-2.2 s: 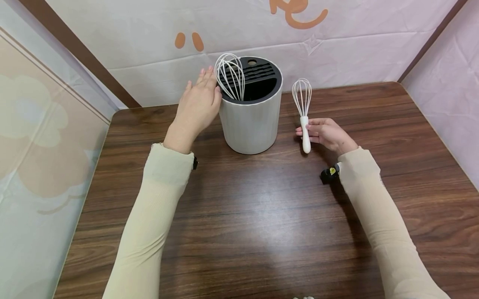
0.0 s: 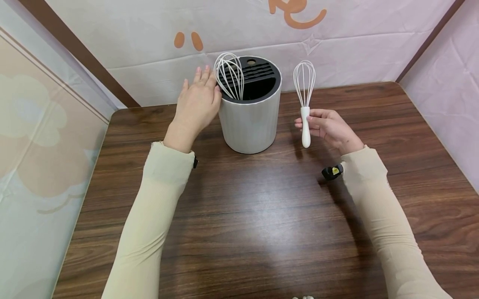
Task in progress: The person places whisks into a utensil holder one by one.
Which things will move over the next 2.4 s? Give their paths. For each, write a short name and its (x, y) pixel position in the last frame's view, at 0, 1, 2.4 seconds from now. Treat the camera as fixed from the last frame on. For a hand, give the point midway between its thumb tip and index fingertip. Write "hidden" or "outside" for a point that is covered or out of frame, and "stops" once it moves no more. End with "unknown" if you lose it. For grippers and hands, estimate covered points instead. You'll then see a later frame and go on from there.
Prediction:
small white whisk: (305, 107) (305, 99) (298, 83)
right hand: (293, 117) (292, 110) (285, 98)

